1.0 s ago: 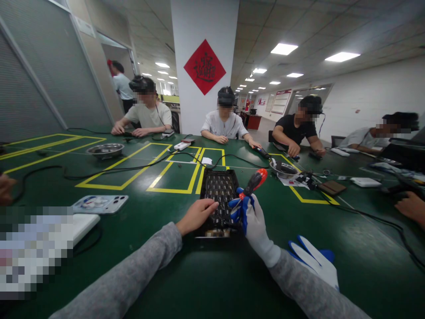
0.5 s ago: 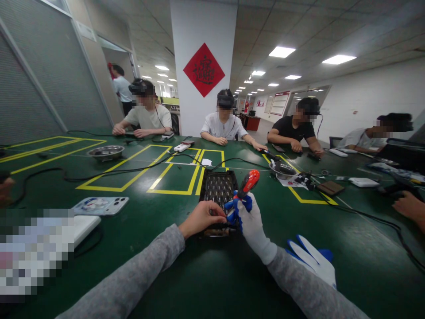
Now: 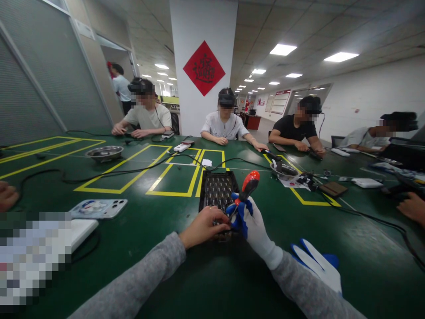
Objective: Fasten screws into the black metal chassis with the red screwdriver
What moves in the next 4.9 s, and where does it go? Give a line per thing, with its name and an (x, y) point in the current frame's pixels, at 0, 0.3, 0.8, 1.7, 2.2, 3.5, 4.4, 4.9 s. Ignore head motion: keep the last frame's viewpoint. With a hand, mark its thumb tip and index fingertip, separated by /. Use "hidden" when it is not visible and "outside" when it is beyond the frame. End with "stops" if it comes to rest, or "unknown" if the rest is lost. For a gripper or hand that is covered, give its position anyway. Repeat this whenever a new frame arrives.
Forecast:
red and black screwdriver: (242, 197) (248, 198) (244, 197) (246, 198) (246, 200) (246, 200) (259, 202) (257, 204)
black metal chassis: (218, 203) (218, 203) (218, 203) (218, 203) (218, 203) (218, 203) (223, 211) (221, 210)
left hand: (230, 228)/(230, 227) (227, 224)/(229, 225) (227, 226)/(229, 226) (228, 225)/(230, 226) (227, 225)/(230, 226) (228, 224)/(231, 225) (202, 203)/(202, 194) (199, 204)/(202, 192)
right hand: (243, 206)/(237, 199) (245, 204)/(239, 196) (243, 207)/(238, 200) (246, 208)/(240, 199) (245, 208)/(241, 199) (248, 207)/(242, 196) (252, 201)/(254, 195) (250, 201)/(253, 197)

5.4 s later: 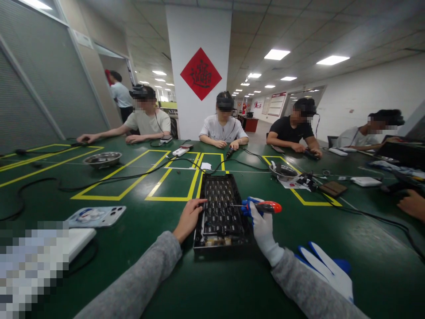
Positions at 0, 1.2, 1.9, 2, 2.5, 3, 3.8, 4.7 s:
left hand: (200, 207)/(206, 201) (220, 218)/(214, 216) (218, 219)/(215, 218) (217, 219)/(216, 218) (216, 219)/(216, 216) (218, 221)/(219, 218) (218, 223)/(219, 220) (220, 225)/(222, 218)
right hand: (252, 203)/(252, 199) (252, 207)/(250, 202) (251, 208)/(248, 204) (251, 208)/(248, 204) (261, 202)/(251, 194) (251, 210)/(247, 203) (244, 214)/(243, 206) (248, 210)/(245, 204)

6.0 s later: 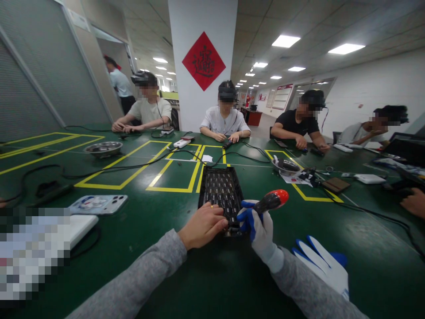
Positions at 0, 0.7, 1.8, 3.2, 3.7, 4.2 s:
red and black screwdriver: (258, 207) (262, 204) (257, 199) (249, 197) (250, 200) (247, 195)
left hand: (227, 222)/(223, 232) (226, 216)/(227, 226) (198, 201)/(186, 203) (232, 222)/(235, 221) (230, 223)/(234, 221) (228, 231)/(225, 220)
right hand: (253, 210)/(246, 206) (258, 204)/(252, 199) (255, 198)/(249, 192) (247, 205)/(243, 196) (248, 207)/(243, 197) (246, 198)/(242, 193)

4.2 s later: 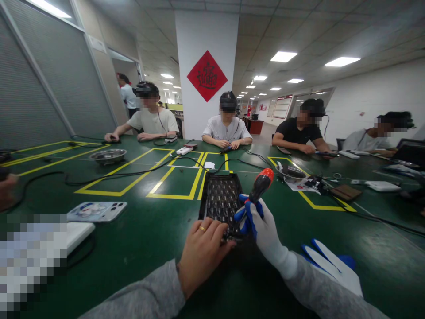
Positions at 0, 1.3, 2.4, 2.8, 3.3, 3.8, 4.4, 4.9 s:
left hand: (232, 240)/(228, 228) (232, 231)/(236, 231) (234, 232)/(237, 232) (236, 236)/(236, 234) (235, 235)/(236, 234) (234, 234)/(236, 234) (233, 232)/(238, 232) (237, 234)/(237, 231)
right hand: (251, 203)/(246, 198) (253, 211)/(246, 201) (252, 211)/(244, 202) (251, 211)/(244, 201) (254, 213)/(247, 202) stops

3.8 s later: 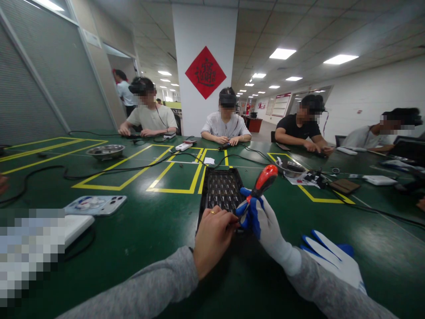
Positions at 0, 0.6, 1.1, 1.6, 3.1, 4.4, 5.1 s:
red and black screwdriver: (254, 194) (256, 195) (257, 195) (258, 197) (257, 197) (230, 223) (177, 189)
left hand: (236, 225)/(238, 225) (235, 223)/(240, 222) (239, 224)/(239, 222) (238, 226)/(240, 222) (238, 227)/(238, 225) (234, 248)/(222, 210) (179, 191)/(177, 188)
right hand: (256, 204)/(248, 193) (257, 204)/(249, 192) (257, 204)/(250, 191) (258, 204)/(251, 193) (258, 204)/(250, 195) (246, 232)/(257, 225) (319, 277)/(314, 259)

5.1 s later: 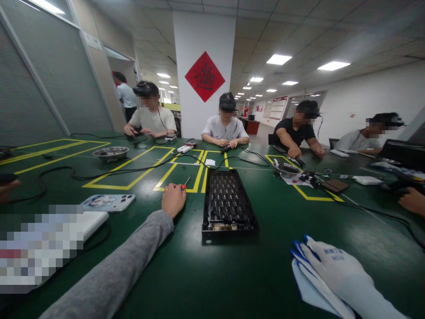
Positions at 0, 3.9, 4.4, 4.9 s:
black metal chassis: (227, 205) (318, 213) stops
right hand: (310, 263)/(306, 249) (340, 232)/(341, 225) (351, 238)/(343, 230) (348, 228)/(343, 226)

